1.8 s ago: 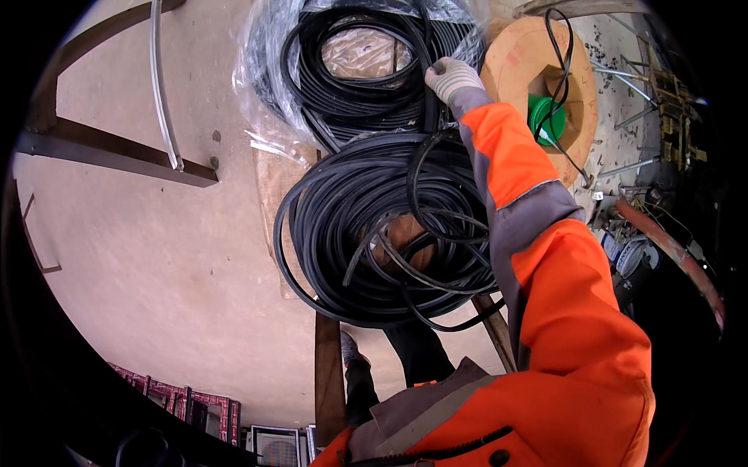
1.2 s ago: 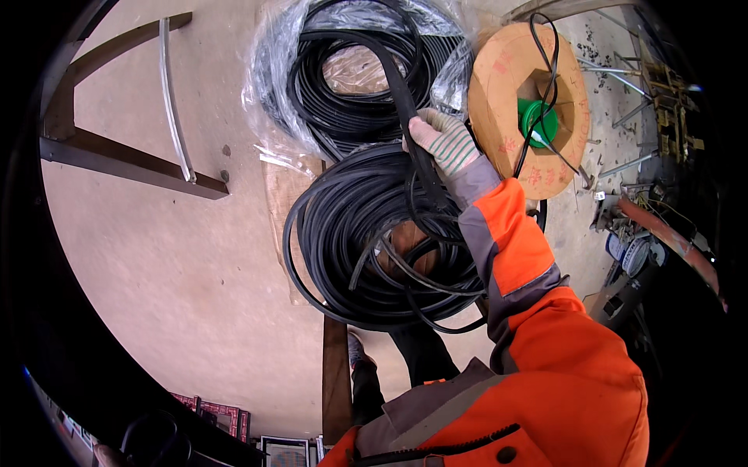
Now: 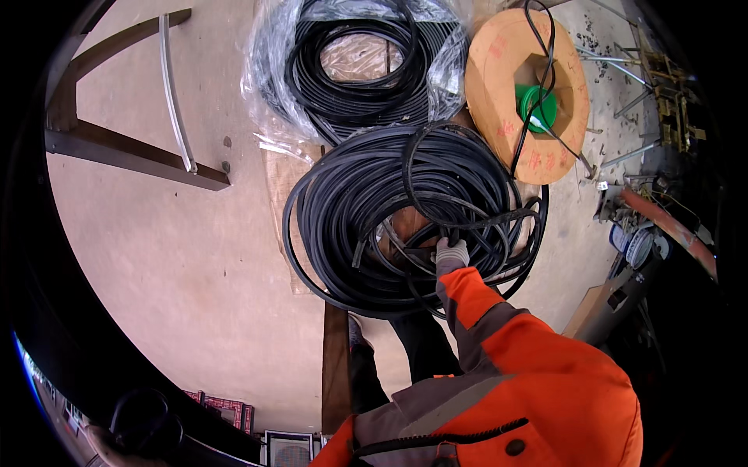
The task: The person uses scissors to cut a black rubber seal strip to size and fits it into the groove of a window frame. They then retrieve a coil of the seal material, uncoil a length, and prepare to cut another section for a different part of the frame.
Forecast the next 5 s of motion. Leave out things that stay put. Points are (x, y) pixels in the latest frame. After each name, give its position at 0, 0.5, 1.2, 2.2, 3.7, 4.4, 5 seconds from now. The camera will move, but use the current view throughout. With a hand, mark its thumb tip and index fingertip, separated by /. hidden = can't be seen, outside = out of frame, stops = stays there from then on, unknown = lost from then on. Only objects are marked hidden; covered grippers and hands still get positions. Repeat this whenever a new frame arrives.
scissors with dark handles: (146, 425) (145, 420) hidden (136, 415) outside outside outside
long black rubber seal strip: (411, 68) (411, 68) (404, 47) (347, 160) outside outside outside
left hand: (89, 438)/(94, 408) (87, 431)/(94, 403) (86, 434)/(92, 408) (91, 406)/(97, 382) outside outside outside
right hand: (443, 237)/(447, 246) (393, 118)/(396, 117) (392, 78)/(394, 75) (405, 201)/(389, 172) outside outside outside

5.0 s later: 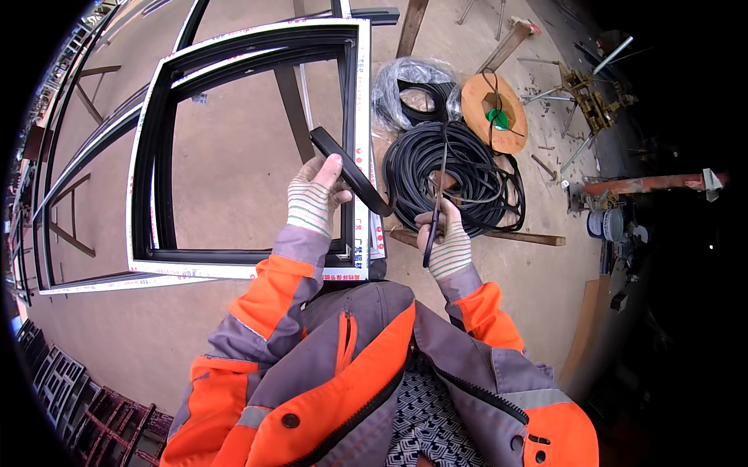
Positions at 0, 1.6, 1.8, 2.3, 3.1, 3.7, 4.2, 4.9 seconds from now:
scissors with dark handles: (437, 208) (392, 227) (391, 211) (412, 171) (408, 167) (409, 167) (414, 168) (404, 169)
long black rubber seal strip: (348, 173) (367, 132) (363, 129) (361, 120) (367, 120) (366, 118) (365, 119) (360, 124)
left hand: (337, 157)/(337, 160) (365, 132)/(361, 131) (363, 130)/(360, 129) (360, 129)/(357, 122) (363, 136)/(363, 121) (362, 135)/(362, 115) (361, 134)/(361, 112) (358, 130)/(359, 120)
right hand: (424, 226)/(436, 198) (377, 237)/(396, 222) (376, 221)/(399, 204) (395, 176)/(419, 168) (393, 173)/(416, 162) (396, 173)/(416, 164) (397, 174)/(420, 168) (387, 176)/(411, 165)

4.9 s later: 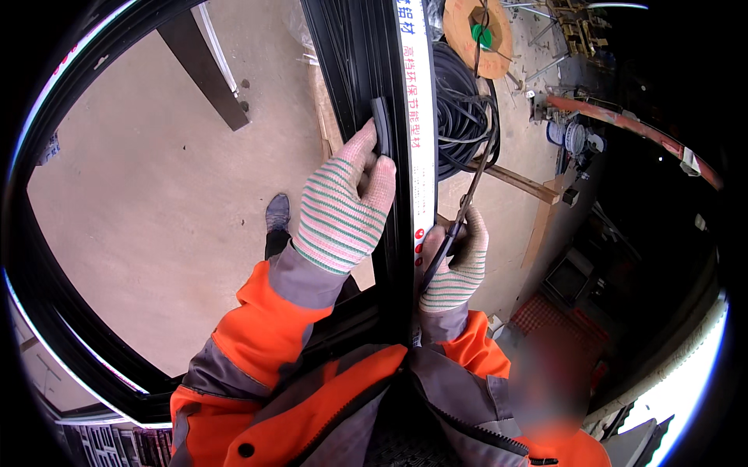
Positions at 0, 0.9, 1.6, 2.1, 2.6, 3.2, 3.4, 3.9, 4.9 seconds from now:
scissors with dark handles: (460, 216) (459, 286) (466, 286) (473, 287) (504, 258) (535, 238) (546, 224) (554, 196) (559, 189)
long black rubber seal strip: (383, 140) (547, 350) (648, 322) (690, 256) (665, 217) (544, 134) (472, 134) (413, 83) (393, 103)
left hand: (387, 162)/(372, 123) (516, 345)/(500, 310) (695, 351)/(706, 332) unknown
right hand: (434, 229)/(468, 207) (450, 307)/(459, 273) (462, 288)/(462, 281) (470, 289)/(470, 281) (501, 259)/(501, 254) (530, 241)/(532, 235) (541, 226)/(544, 220) (549, 194)/(555, 193) (552, 192)/(560, 188)

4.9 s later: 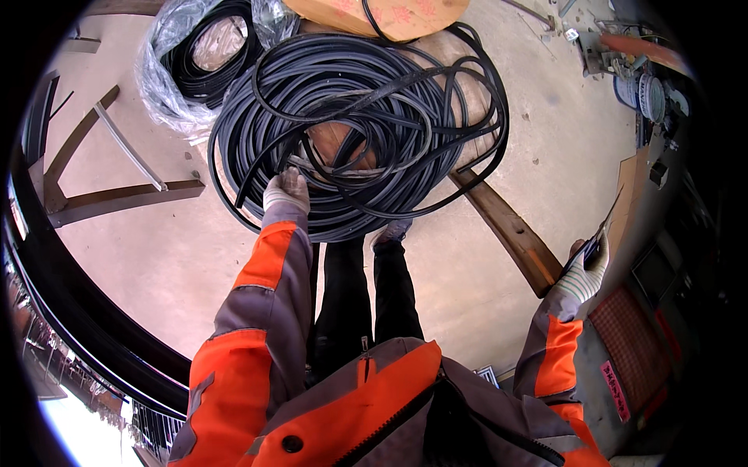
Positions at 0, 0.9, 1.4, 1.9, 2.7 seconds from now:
scissors with dark handles: (598, 237) (598, 245) (598, 250) (603, 258) (606, 262)
long black rubber seal strip: (271, 154) (283, 159) (288, 156) (282, 161) (282, 161)
left hand: (273, 180)/(283, 173) (285, 174)/(273, 176) (285, 165)/(278, 172) (236, 82)/(232, 84) (236, 62)/(235, 66)
right hand: (582, 243)/(602, 234) (582, 253)/(602, 242) (584, 256)/(604, 244) (587, 261)/(607, 250) (593, 272)/(612, 259)

